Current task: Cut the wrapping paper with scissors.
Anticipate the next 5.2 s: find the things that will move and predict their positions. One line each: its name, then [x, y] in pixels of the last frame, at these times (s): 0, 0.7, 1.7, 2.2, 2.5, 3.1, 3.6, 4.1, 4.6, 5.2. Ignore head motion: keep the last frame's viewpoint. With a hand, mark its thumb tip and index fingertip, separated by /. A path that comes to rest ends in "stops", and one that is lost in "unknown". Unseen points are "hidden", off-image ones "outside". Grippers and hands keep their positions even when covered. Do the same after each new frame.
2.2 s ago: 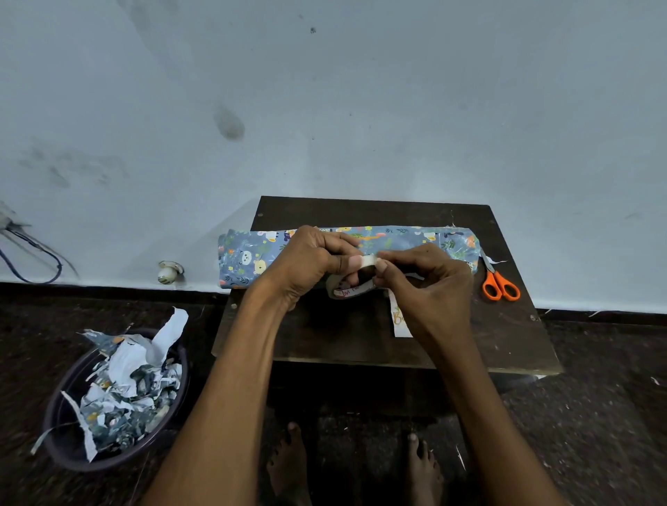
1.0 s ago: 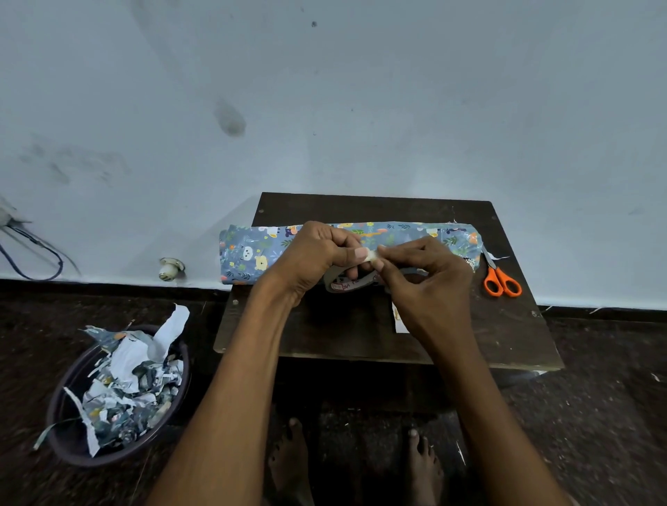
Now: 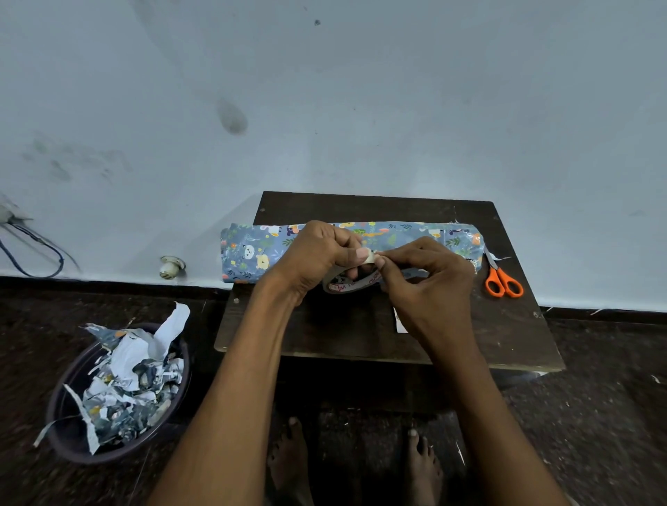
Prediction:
right hand: [382, 257]/[379, 254] [379, 254]/[379, 253] [383, 268]/[375, 267] [381, 270]/[380, 279] [380, 269]/[385, 280] [374, 252]/[384, 262] [382, 257]/[379, 255] [385, 260]/[388, 269] [389, 256]/[389, 269] [396, 244]/[385, 265]

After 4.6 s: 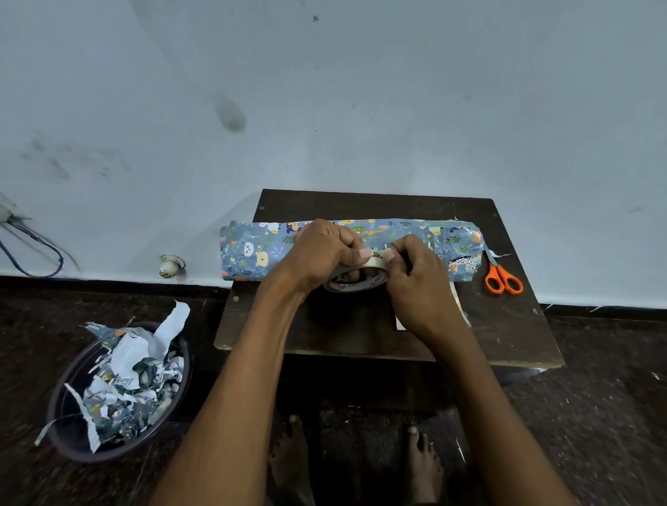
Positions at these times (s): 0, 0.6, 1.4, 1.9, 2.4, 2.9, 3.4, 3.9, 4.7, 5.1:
roll of clear tape: [356, 274] [358, 271] [361, 272] [375, 269] [380, 269] [377, 274] [399, 291] [394, 297] [385, 297] [387, 297]
left hand: [368, 257]/[362, 271] [369, 253]/[369, 268] [369, 253]/[371, 263] [361, 250]/[365, 266] [354, 244]/[373, 240] [364, 232]/[379, 221] [402, 252]/[401, 239] [387, 227]/[389, 255] [379, 230]/[384, 271] [373, 261]/[379, 267]
right hand: [388, 253]/[389, 266] [396, 241]/[385, 262] [389, 247]/[389, 251] [441, 241]/[429, 247] [428, 234]/[420, 241] [418, 235]/[411, 243] [424, 237]/[421, 244] [407, 240]/[407, 249] [381, 261]/[387, 266] [392, 263]/[394, 269]

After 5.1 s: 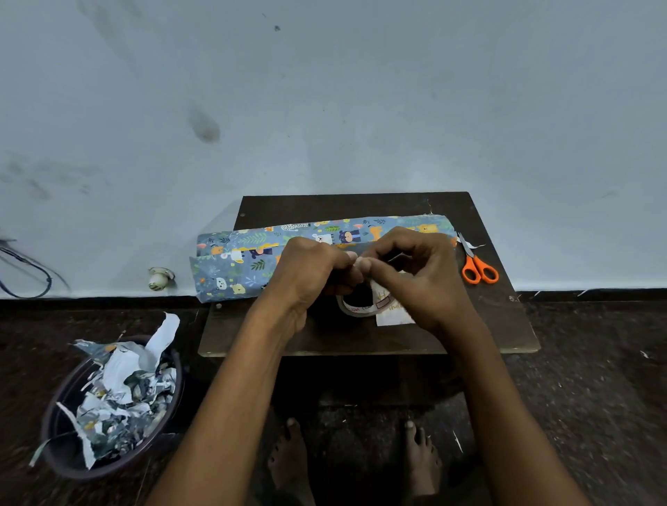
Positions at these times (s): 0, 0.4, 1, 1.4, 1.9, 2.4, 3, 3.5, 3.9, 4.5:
roll of clear tape: [362, 294] [375, 283] [383, 276] [389, 263] [405, 274] [405, 274] [399, 293] [390, 289] [390, 289] [385, 285]
orange-handled scissors: [474, 264] [474, 264] [474, 264] [474, 264] [474, 264] [474, 264] [474, 264] [474, 264] [474, 257] [472, 282]
left hand: [348, 260]/[354, 266] [347, 259]/[353, 279] [344, 261]/[347, 280] [341, 268]/[340, 283] [357, 268]/[355, 289] [354, 271]/[353, 287] [365, 267]/[363, 289] [363, 259]/[360, 283] [360, 255]/[360, 278] [359, 256]/[355, 279]
right hand: [363, 261]/[366, 266] [388, 264]/[388, 259] [388, 271]/[382, 256] [397, 257]/[392, 242] [417, 257]/[405, 239] [417, 261]/[397, 247] [408, 274]/[390, 252] [475, 263]/[453, 246] [469, 264]/[472, 266] [469, 271]/[496, 278]

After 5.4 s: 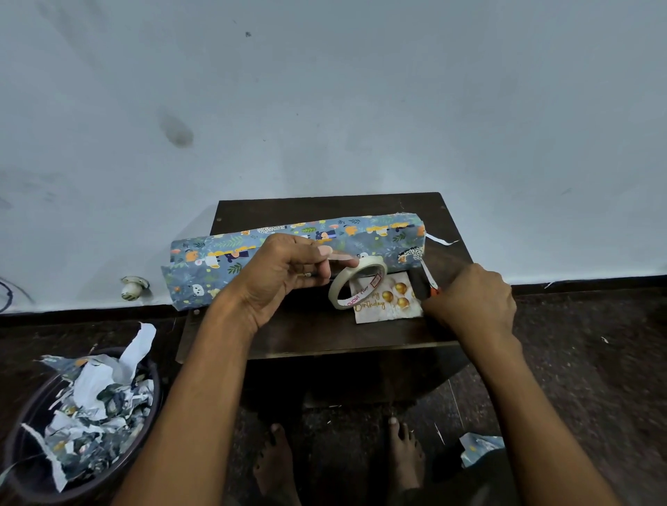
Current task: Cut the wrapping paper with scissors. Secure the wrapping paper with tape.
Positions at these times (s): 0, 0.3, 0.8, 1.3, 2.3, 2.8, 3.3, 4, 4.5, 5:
orange-handled scissors: [434, 289] [432, 295] [436, 295] [422, 312] [391, 302] [374, 283] [371, 279] [368, 289] [424, 288] [441, 284]
right hand: [427, 299]/[457, 294] [426, 306]/[455, 295] [430, 311]/[433, 311] [417, 322]/[428, 326] [402, 310]/[366, 318] [386, 285]/[350, 304] [381, 285]/[346, 299] [377, 311]/[347, 310] [416, 310]/[402, 303] [445, 304]/[462, 309]

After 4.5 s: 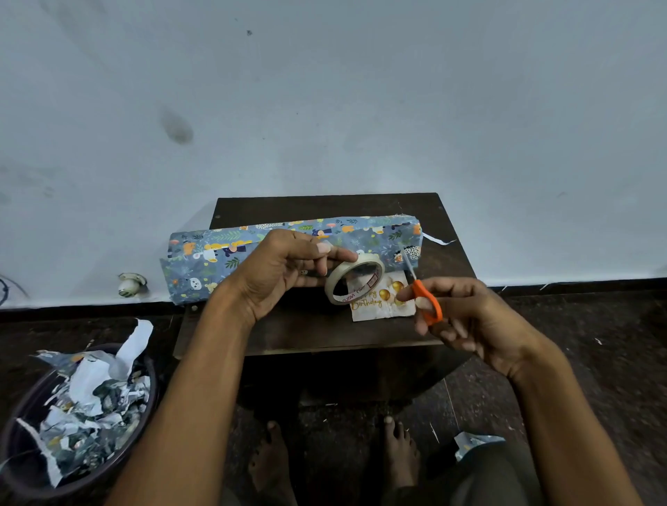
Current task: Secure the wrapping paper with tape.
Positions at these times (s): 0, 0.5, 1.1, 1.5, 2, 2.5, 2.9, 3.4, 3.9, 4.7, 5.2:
roll of clear tape: [354, 280] [357, 279] [356, 278] [358, 284] [407, 283] [391, 293] [365, 289] stops
orange-handled scissors: [419, 286] [436, 283] [440, 292] stops
blue patterned wrapping paper roll: [302, 232] [302, 232] [302, 232] [302, 232] [302, 232] [302, 232] [295, 230] [305, 249] [303, 251] [282, 283] [285, 290]
small strip of clear tape: [333, 251] [333, 251] [334, 251] [335, 254] [334, 251] [334, 249] [324, 244] [305, 235] [283, 222] [262, 236] [268, 237]
left hand: [328, 251]/[323, 272] [329, 250]/[321, 271] [329, 250]/[324, 271] [331, 254]/[326, 276] [330, 251]/[324, 271] [329, 248]/[324, 268] [325, 244]/[321, 266] [303, 235]/[303, 254] [283, 230]/[289, 242] [256, 238]/[260, 245] [263, 244]/[265, 250]
right hand: [412, 308]/[398, 301] [440, 303]/[457, 308] [419, 275]/[416, 265] [377, 285]/[365, 262] [415, 297]/[408, 279] [383, 308]/[381, 297] [339, 239]/[339, 208] [333, 237]/[343, 231] [323, 232]/[334, 231] [312, 252]/[319, 259] [283, 257]/[303, 271]

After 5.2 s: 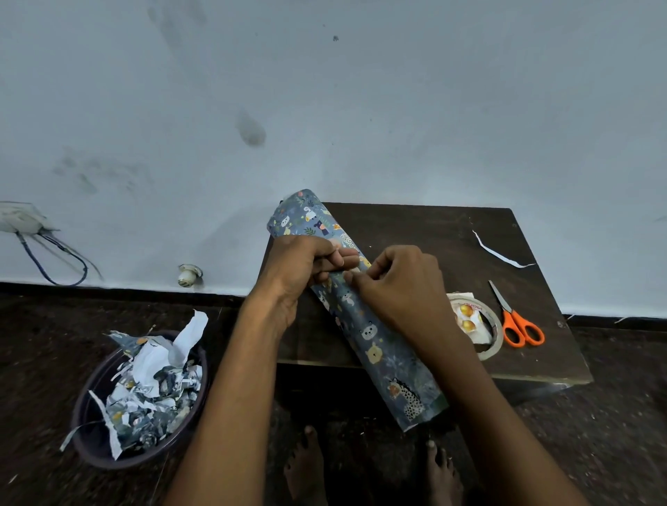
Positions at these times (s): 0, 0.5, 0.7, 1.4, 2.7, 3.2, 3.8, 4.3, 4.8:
small strip of clear tape: [340, 248] [335, 242] [339, 244] [351, 251] [351, 252] [363, 251] [356, 251] [367, 254] [364, 254]
left hand: [333, 255]/[337, 261] [328, 241]/[333, 255] [332, 242]/[338, 259] [349, 259]/[357, 271] [346, 254]/[358, 272] [358, 250]/[361, 274] [355, 256]/[362, 276] stops
right hand: [351, 268]/[370, 285] [361, 274]/[370, 284] [367, 277]/[369, 287] [353, 278]/[370, 283] [360, 283]/[379, 275] [370, 244]/[370, 265] [361, 248]/[364, 267] [373, 241]/[369, 267] [367, 248]/[373, 268]

